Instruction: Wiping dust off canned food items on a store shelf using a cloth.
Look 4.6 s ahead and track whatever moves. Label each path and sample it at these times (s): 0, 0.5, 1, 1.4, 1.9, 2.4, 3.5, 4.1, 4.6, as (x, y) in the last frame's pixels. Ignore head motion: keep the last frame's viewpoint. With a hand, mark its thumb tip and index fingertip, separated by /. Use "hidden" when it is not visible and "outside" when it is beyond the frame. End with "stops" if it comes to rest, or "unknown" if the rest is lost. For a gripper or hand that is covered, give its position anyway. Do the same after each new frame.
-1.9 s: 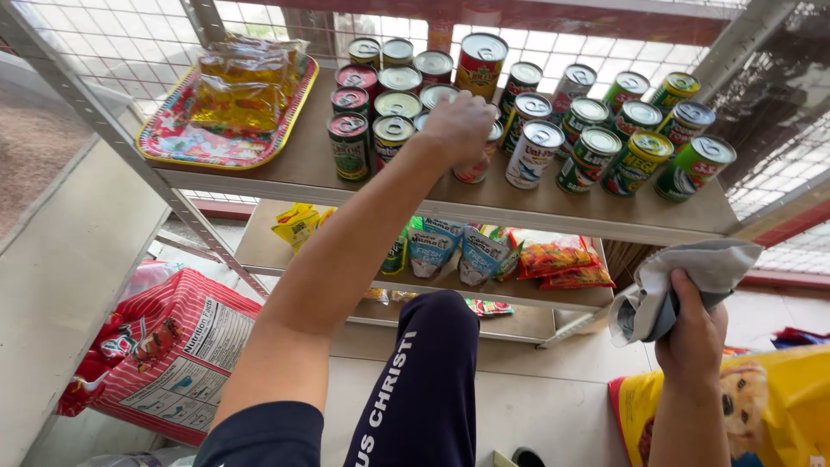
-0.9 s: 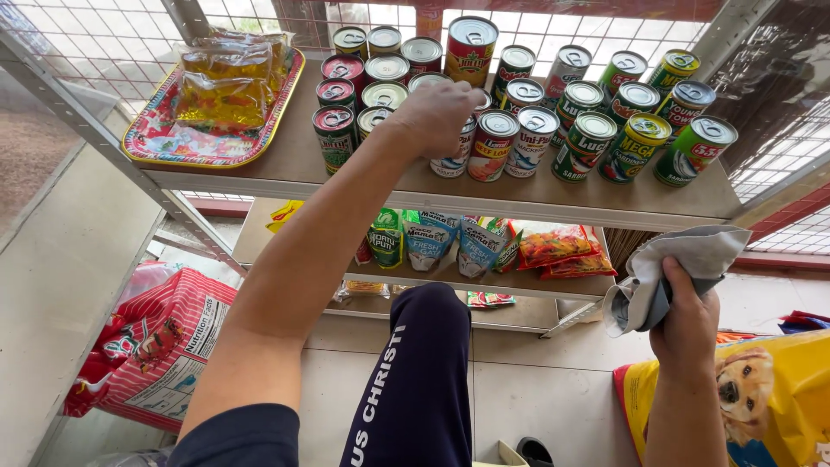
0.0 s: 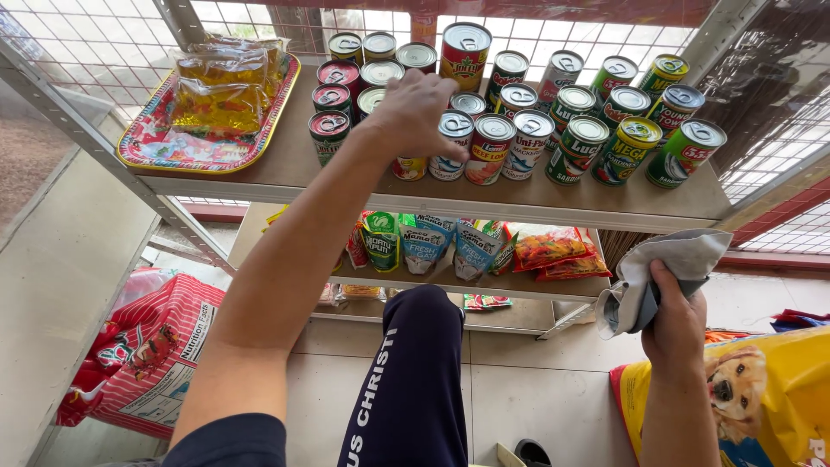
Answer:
grey cloth: (661, 275) (665, 274) (668, 274) (659, 274) (647, 273) (646, 275) (634, 276) stops
white Uni-Pak mackerel can: (527, 144) (532, 150) (538, 157) (542, 162) (563, 142) stops
red Lami beef loaf can: (488, 149) (488, 149) (488, 149) (488, 149) (493, 163) (522, 138) stops
yellow Argentina corned beef can: (409, 166) (409, 166) (409, 166) (409, 166) (409, 166) (409, 166) (420, 150) (435, 129) (435, 129)
green peas can with red top: (328, 135) (328, 135) (328, 135) (328, 135) (328, 135) (328, 135) (328, 135) (328, 135) (353, 147)
green Lucky sardines can: (577, 149) (576, 156) (601, 152) (601, 146) stops
left hand: (468, 165)/(457, 90) (584, 168)/(577, 135) (581, 174)/(577, 120) (556, 160)/(562, 128) (482, 157)/(502, 124) (492, 171)/(527, 92) (399, 141)/(414, 112) (404, 167)/(419, 98) (362, 147)/(341, 98)
right hand: (665, 268)/(660, 257) (670, 268)/(663, 256) (676, 266)/(668, 254) (664, 268)/(657, 256) (654, 267)/(648, 257) (652, 269)/(645, 258) (638, 270)/(632, 264) stops

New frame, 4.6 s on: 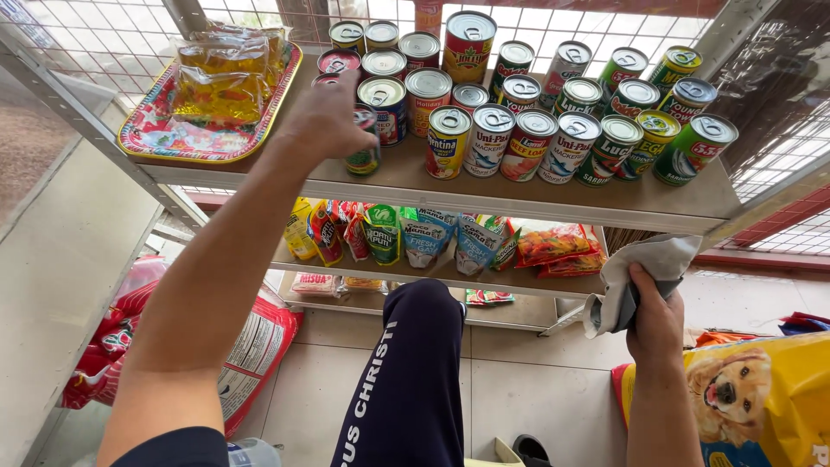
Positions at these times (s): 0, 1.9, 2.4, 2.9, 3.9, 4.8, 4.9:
grey cloth: (638, 275) hidden hidden hidden (576, 223) (588, 263) (609, 253)
orange Argentina beef loaf can: hidden outside outside outside (535, 213) (527, 274) (537, 279)
green peas can with red top: (362, 143) (414, 155) stops
left hand: (370, 142)/(349, 92) outside outside unknown

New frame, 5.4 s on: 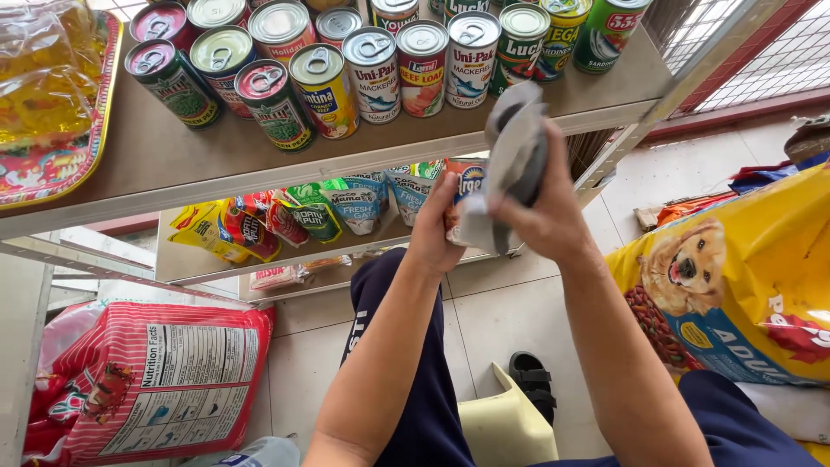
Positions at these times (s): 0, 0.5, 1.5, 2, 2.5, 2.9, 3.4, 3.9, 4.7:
grey cloth: (510, 162) (586, 155) (483, 203) (539, 151) (470, 199) (481, 199) (569, 145) (510, 159) (562, 144)
orange Argentina beef loaf can: (464, 197) (443, 188) (449, 208) (446, 200) (444, 186) (447, 208) (450, 202) (463, 211) (441, 190)
left hand: (447, 180)/(463, 161) (397, 163)/(464, 170) (438, 176)/(473, 177) (396, 170)/(456, 167) (426, 166)/(461, 175) (435, 179)/(462, 180) (403, 170)/(461, 167) (439, 184)/(461, 174) (400, 173)/(441, 158)
right hand: (473, 199)/(512, 127) (588, 137)/(584, 114) (461, 247)/(493, 153) (539, 171)/(555, 135) (444, 241)/(483, 143) (457, 239)/(494, 148) (610, 134)/(588, 130) (481, 208)/(512, 139) (537, 153)/(560, 136)

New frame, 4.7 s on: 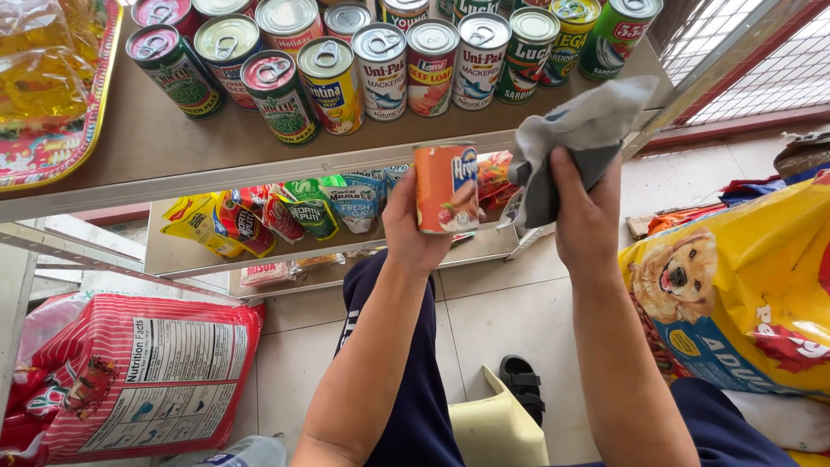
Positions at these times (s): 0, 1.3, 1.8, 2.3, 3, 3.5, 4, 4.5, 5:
grey cloth: (573, 145) (535, 165) (595, 147) (484, 211) (484, 213) (606, 157) (473, 205) (533, 171) (584, 165)
orange Argentina beef loaf can: (447, 188) (456, 203) (454, 193) (459, 189) (460, 185) (456, 206) (443, 202) (464, 210) (476, 205)
left hand: (407, 169)/(449, 156) (432, 181)/(462, 175) (419, 175)/(465, 165) (437, 186)/(469, 176) (457, 194)/(458, 164) (425, 187)/(476, 177) (430, 191)/(455, 174) (452, 197)/(455, 160) (445, 189)/(471, 173)
right hand: (548, 154)/(571, 137) (492, 198)/(519, 170) (618, 124)/(600, 128) (455, 248)/(497, 158) (463, 236)/(497, 153) (636, 142)/(612, 124) (454, 242)/(499, 157) (496, 190)/(534, 166) (598, 140)/(597, 137)

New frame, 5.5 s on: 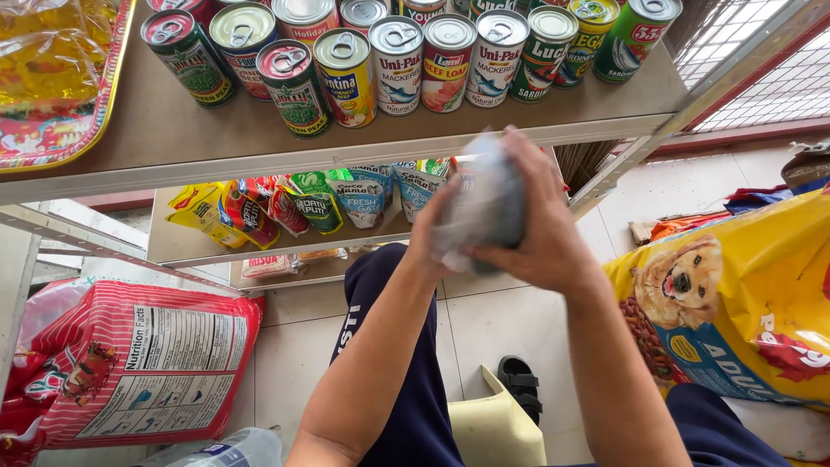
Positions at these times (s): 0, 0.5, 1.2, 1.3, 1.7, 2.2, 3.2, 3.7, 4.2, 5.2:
grey cloth: (480, 204) (537, 171) (596, 164) (591, 156) (544, 170) (483, 224) (536, 177) (495, 217) (613, 170) (546, 170)
orange Argentina beef loaf can: (481, 209) (475, 217) (464, 197) (464, 197) (478, 219) (479, 222) (481, 228) (462, 190) (452, 189) (479, 220)
left hand: (447, 177)/(477, 174) (447, 182)/(483, 188) (423, 158)/(464, 171) (423, 161)/(464, 170) (448, 178)/(483, 180) (452, 182)/(472, 174) (464, 188)/(487, 184) (469, 191)/(481, 174) (414, 167)/(464, 160) (462, 198)/(481, 168)
right hand: (486, 236)/(513, 158) (504, 189)/(534, 171) (624, 136)/(602, 148) (596, 152)/(586, 153) (505, 187)/(536, 169) (464, 253)/(509, 165) (500, 197)/(540, 161) (472, 250)/(515, 165) (667, 148)/(634, 148) (515, 190)/(540, 176)

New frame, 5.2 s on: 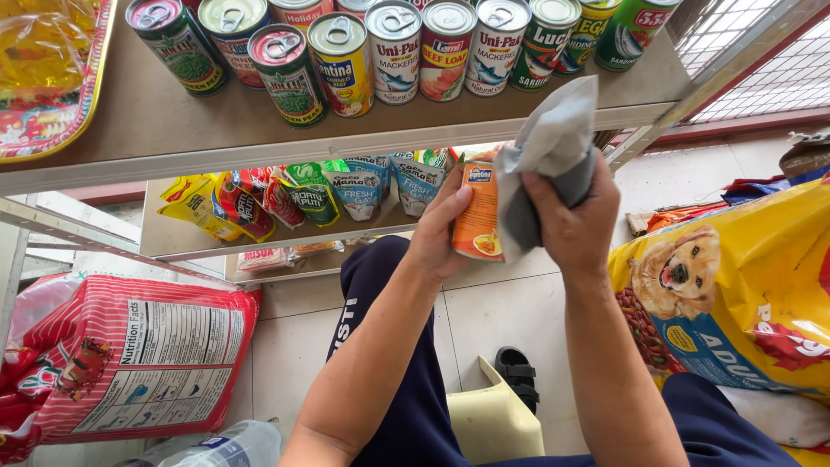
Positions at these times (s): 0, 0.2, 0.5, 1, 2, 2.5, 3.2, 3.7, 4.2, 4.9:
grey cloth: (547, 158) (509, 213) (596, 146) (499, 201) (607, 153) (564, 164) (499, 209) (603, 167) (535, 176) (522, 183)
orange Argentina beef loaf can: (479, 210) (459, 195) (493, 203) (462, 195) (483, 205) (474, 199) (477, 199) (480, 199) (479, 217) (470, 218)
left hand: (461, 188)/(480, 157) (446, 184)/(466, 160) (467, 190)/(480, 152) (447, 178)/(461, 148) (449, 176)/(482, 160) (434, 171)/(468, 159) (475, 183)/(488, 175) (442, 163)/(486, 169) (462, 181)/(468, 150) (459, 178)/(486, 179)
right hand: (515, 179)/(542, 165) (487, 248)/(520, 159) (593, 133)/(587, 150) (484, 238)/(521, 155) (602, 146)/(591, 140) (524, 206)/(557, 148) (474, 239)/(510, 151) (662, 126)/(630, 138) (499, 194)/(536, 153) (499, 192)/(531, 155)

